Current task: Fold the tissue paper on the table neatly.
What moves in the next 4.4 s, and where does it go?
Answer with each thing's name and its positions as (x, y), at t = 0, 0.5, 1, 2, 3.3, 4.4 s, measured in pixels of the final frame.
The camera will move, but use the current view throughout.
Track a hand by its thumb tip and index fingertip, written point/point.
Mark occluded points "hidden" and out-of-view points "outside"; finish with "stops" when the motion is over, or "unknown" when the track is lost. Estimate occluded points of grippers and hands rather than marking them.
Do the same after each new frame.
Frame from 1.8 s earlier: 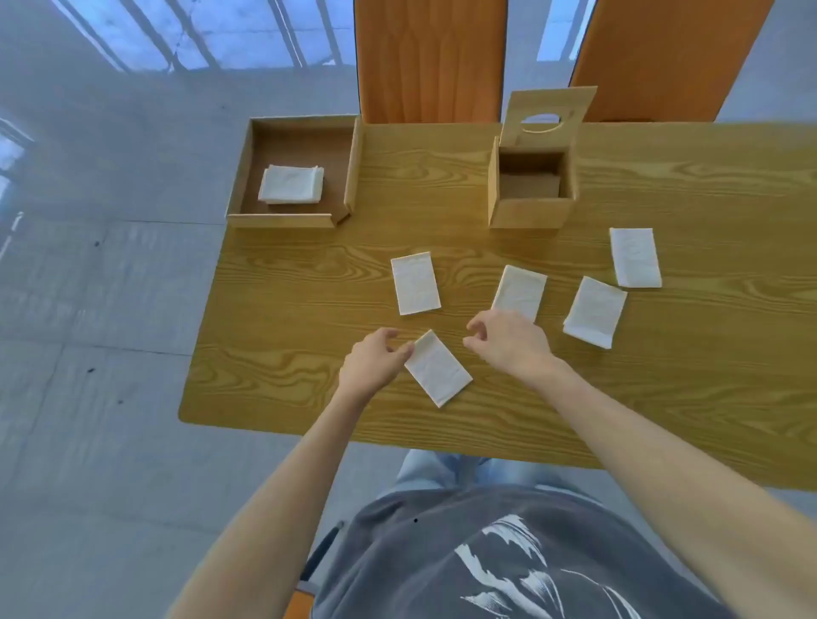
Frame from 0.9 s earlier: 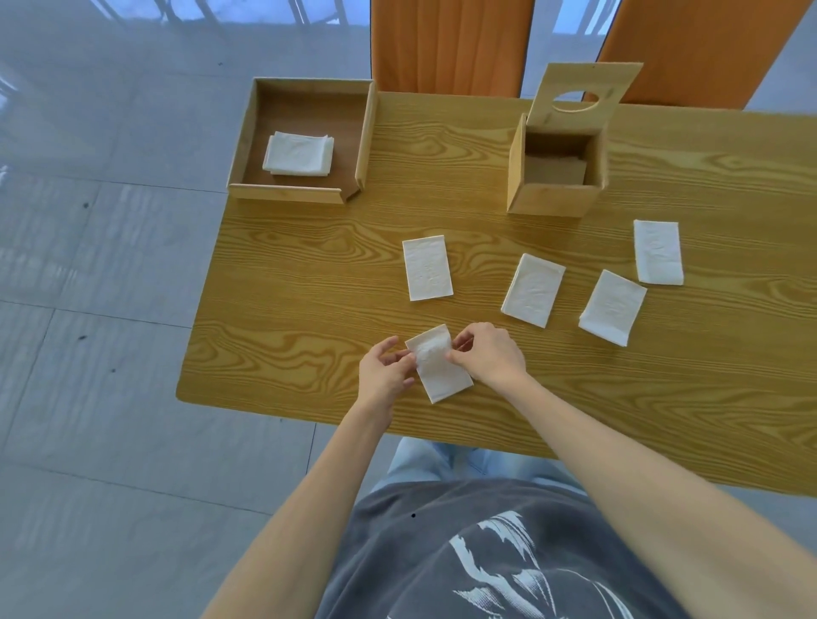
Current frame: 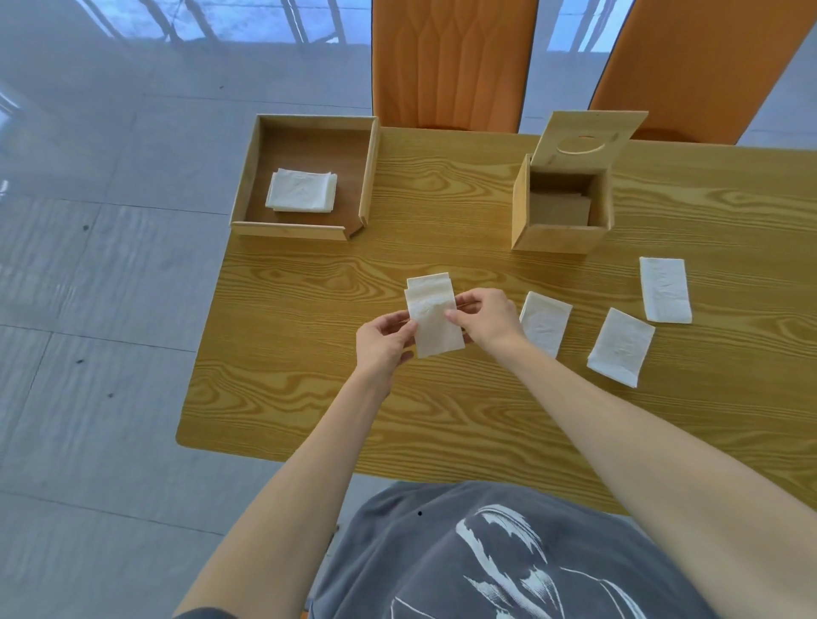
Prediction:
folded white tissue: (434, 320) (434, 303) (430, 305) (430, 298) (430, 298) hidden
folded white tissue: (544, 323) (544, 323) (544, 323) (540, 329) (469, 309) (465, 319)
left hand: (415, 321)/(412, 318) (417, 305)/(413, 303) (412, 308)/(407, 302) (523, 316)/(506, 304) (453, 310)/(449, 310) (451, 321)/(444, 306)
right hand: (445, 313)/(450, 306) (446, 297)/(452, 294) (444, 298)/(452, 297) (568, 321)/(583, 316) (482, 297)/(489, 287) (485, 311)/(491, 298)

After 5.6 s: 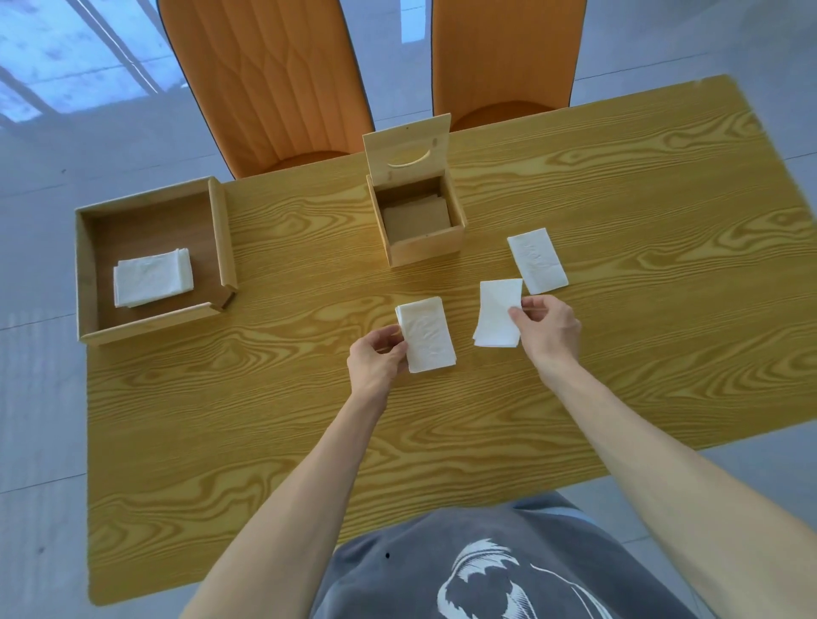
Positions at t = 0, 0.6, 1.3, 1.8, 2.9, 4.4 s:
folded white tissue: (498, 313) (423, 336) (427, 335) (428, 336) (429, 334) hidden
folded white tissue: (537, 260) (537, 260) (537, 260) (530, 252) (497, 269) (428, 336)
left hand: (404, 346)/(397, 332) (401, 329)/(399, 330) (408, 334)/(400, 328) (409, 336)/(400, 329) stops
right hand: (515, 308)/(522, 306) (435, 328)/(441, 323) (446, 323)/(450, 327) (529, 256)/(536, 251) (515, 267)/(518, 263) (438, 330)/(455, 323)

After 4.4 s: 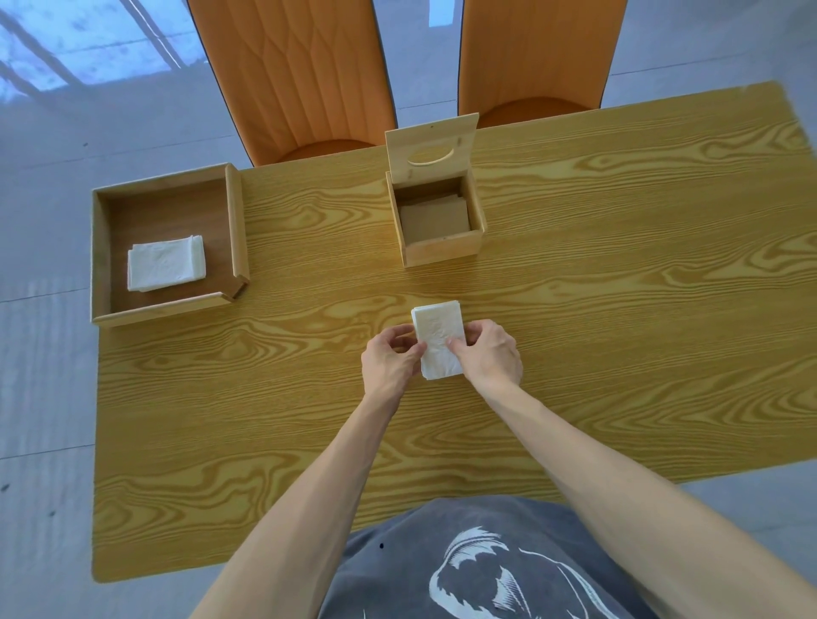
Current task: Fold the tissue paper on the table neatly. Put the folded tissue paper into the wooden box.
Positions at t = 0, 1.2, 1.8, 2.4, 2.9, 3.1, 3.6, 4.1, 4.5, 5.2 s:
folded white tissue: (439, 340) (447, 328) (450, 334) (451, 281) (445, 203) (442, 205) (436, 215) (432, 210) (432, 210) hidden
left hand: (423, 344)/(413, 331) (428, 327)/(423, 318) (426, 345)/(427, 329) (426, 282)/(413, 270) (410, 193)/(397, 183) (406, 202)/(419, 193) (400, 223)/(409, 233) (450, 240)/(433, 226) (428, 232)/(426, 229) (275, 285)/(278, 286)
right hand: (450, 334)/(468, 328) (458, 320)/(448, 304) (481, 330)/(473, 315) (478, 279)/(482, 266) (476, 194)/(487, 186) (469, 191)/(468, 194) (478, 208)/(467, 220) (446, 205)/(456, 216) (458, 198)/(457, 205) (346, 239)/(355, 243)

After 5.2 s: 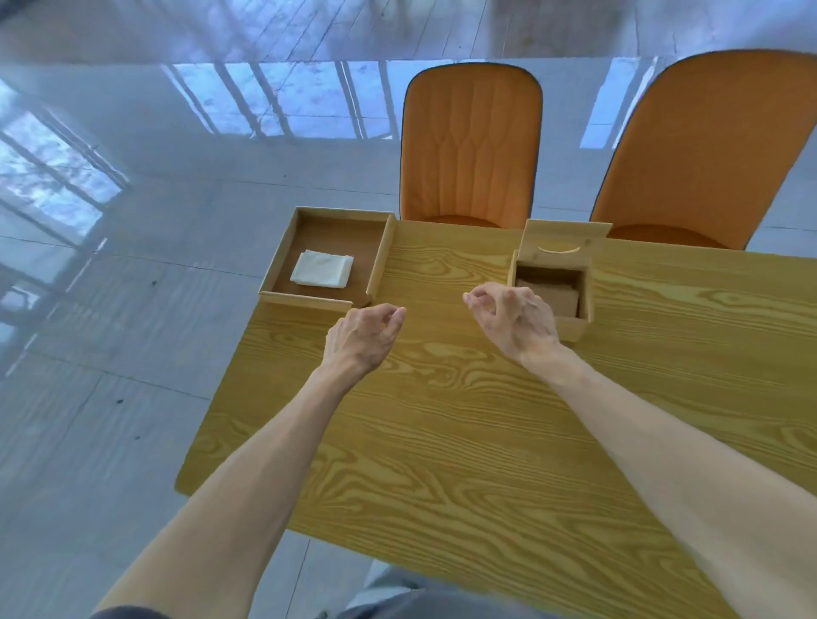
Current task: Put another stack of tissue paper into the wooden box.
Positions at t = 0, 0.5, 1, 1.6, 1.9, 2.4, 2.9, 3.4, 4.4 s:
stack of white tissues: (322, 269) (322, 269) (322, 269) (321, 267) (325, 271) (326, 271) (335, 261) (380, 270) (546, 293)
left hand: (403, 306)/(401, 309) (310, 276)/(313, 282) (296, 259)/(295, 257) (301, 261)/(303, 268) (298, 261)/(293, 260) (304, 261)/(313, 266) (311, 246)/(321, 257) (360, 257)/(368, 270) (522, 278)/(509, 272)
right hand: (468, 289)/(472, 296) (362, 279)/(371, 278) (340, 267)/(350, 266) (334, 268)/(349, 276) (334, 269)/(339, 277) (333, 265)/(339, 264) (345, 252)/(348, 250) (402, 261)/(397, 257) (577, 284)/(582, 283)

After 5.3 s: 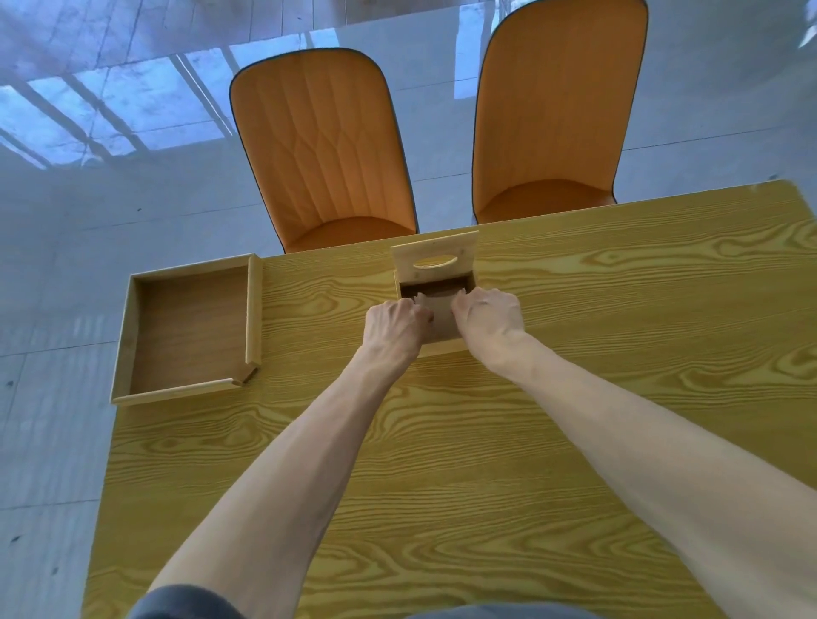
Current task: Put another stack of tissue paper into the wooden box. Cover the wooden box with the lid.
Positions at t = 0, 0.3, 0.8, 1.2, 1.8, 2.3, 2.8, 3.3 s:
wooden box lid with oval hole: (435, 257) (435, 257) (435, 257) (435, 257) (436, 271) (442, 300) stops
left hand: (412, 314)/(422, 315) (409, 317)/(409, 333) (430, 329)/(416, 338) (377, 233)/(367, 230) (418, 277)/(418, 271) (422, 341)/(427, 330) (413, 344)/(423, 334) (421, 343)/(425, 331)
right hand: (486, 310)/(470, 310) (480, 307)/(473, 317) (461, 303)/(462, 307) (492, 210)/(492, 212) (461, 271)/(455, 258) (475, 336)/(463, 322) (469, 342)/(465, 323) (462, 333)/(458, 321)

